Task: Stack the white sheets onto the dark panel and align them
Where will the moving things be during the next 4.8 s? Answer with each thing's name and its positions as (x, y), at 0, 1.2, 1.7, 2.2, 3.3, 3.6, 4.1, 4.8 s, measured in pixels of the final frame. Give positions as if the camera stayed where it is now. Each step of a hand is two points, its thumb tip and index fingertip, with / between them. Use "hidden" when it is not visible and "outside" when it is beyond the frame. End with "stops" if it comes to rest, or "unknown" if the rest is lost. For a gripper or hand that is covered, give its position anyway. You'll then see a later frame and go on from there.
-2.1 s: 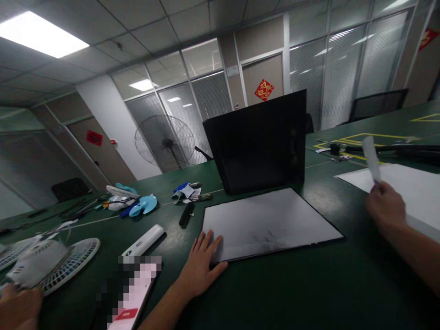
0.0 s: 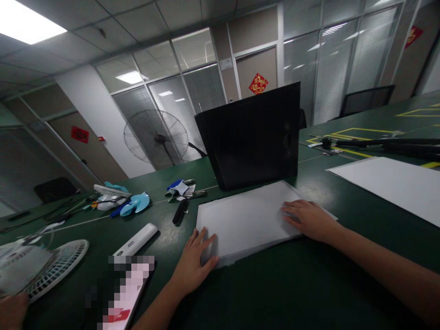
opaque white sheet: (395, 183) hidden (391, 193) (341, 222) (258, 216) (256, 215) stops
translucent white sheet: hidden hidden (391, 181) (391, 181) (391, 181) (391, 181) (411, 189) (358, 223)
left hand: (217, 257)/(214, 236) (211, 249)/(213, 235) (218, 257)/(212, 235) (218, 257)/(212, 235) (220, 261)/(215, 236) (215, 256)/(214, 237) (216, 256)/(214, 237) (217, 260)/(213, 238)

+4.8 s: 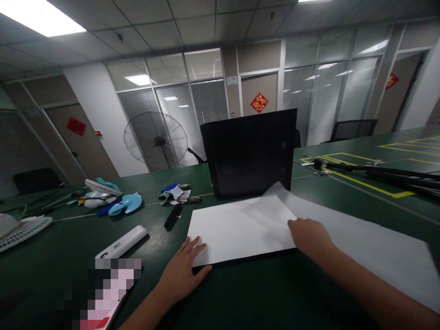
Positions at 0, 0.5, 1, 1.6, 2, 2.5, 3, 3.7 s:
translucent white sheet: (340, 237) (266, 216) (251, 217) (249, 217) (249, 220) (247, 225) (236, 227) (231, 223)
left hand: (208, 267)/(206, 245) (204, 258)/(205, 237) (197, 254)/(202, 244) (202, 254)/(199, 239) (206, 258)/(201, 238) (210, 268)/(201, 237) (209, 264)/(209, 239) (196, 252)/(208, 237)
right hand: (297, 230)/(294, 232) (267, 254)/(249, 246) (262, 253)/(253, 234) (264, 259)/(253, 232) (264, 259)/(253, 233) (267, 253)/(262, 250) (267, 248)/(259, 246) (263, 247)/(255, 244)

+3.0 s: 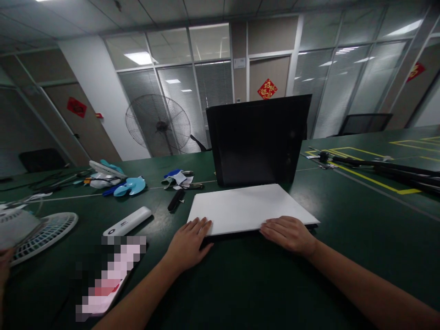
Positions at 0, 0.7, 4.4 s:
translucent white sheet: (247, 208) (247, 206) (330, 207)
left hand: (211, 244)/(211, 222) (199, 233)/(210, 221) (223, 286)/(239, 261)
right hand: (268, 234)/(261, 232) (264, 233)/(257, 229) (365, 237)/(352, 229)

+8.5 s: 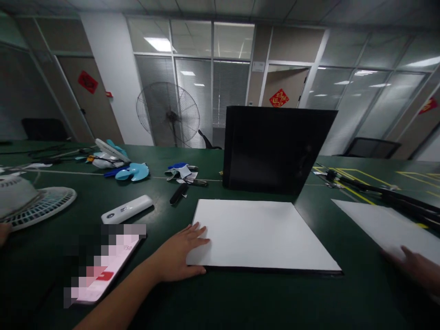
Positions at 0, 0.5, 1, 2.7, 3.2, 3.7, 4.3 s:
translucent white sheet: hidden hidden (310, 234) (252, 233) (252, 233) (252, 233) hidden
translucent white sheet: hidden hidden (360, 235) (374, 238) (360, 252) (341, 271) (264, 227)
left hand: (203, 274)/(211, 240) (203, 273)/(211, 237) (204, 264)/(207, 227) (203, 270)/(210, 237) (200, 277)/(207, 239) (202, 270)/(207, 240) (198, 248)/(201, 220)

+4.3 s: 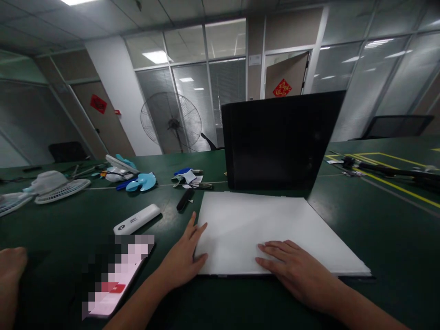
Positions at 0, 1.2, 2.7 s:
translucent white sheet: (268, 232) (273, 233) (277, 229)
left hand: (204, 257)/(205, 227) (209, 254)/(210, 231) (212, 259)/(222, 251)
right hand: (276, 274)/(254, 262) (279, 282)/(271, 275) (280, 273)/(268, 265)

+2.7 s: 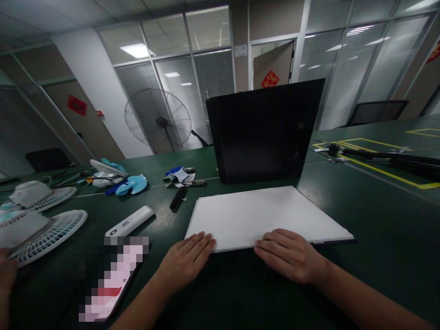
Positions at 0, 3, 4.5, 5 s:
translucent white sheet: (251, 228) (251, 228) (251, 228) (282, 228)
translucent white sheet: (260, 216) (401, 200) (245, 228) (237, 226)
left hand: (204, 251)/(214, 243) (224, 277)/(233, 252) (210, 269)/(209, 233) (211, 266)/(208, 231)
right hand: (267, 256)/(256, 251) (425, 233)/(419, 230) (300, 207)/(295, 197) unknown

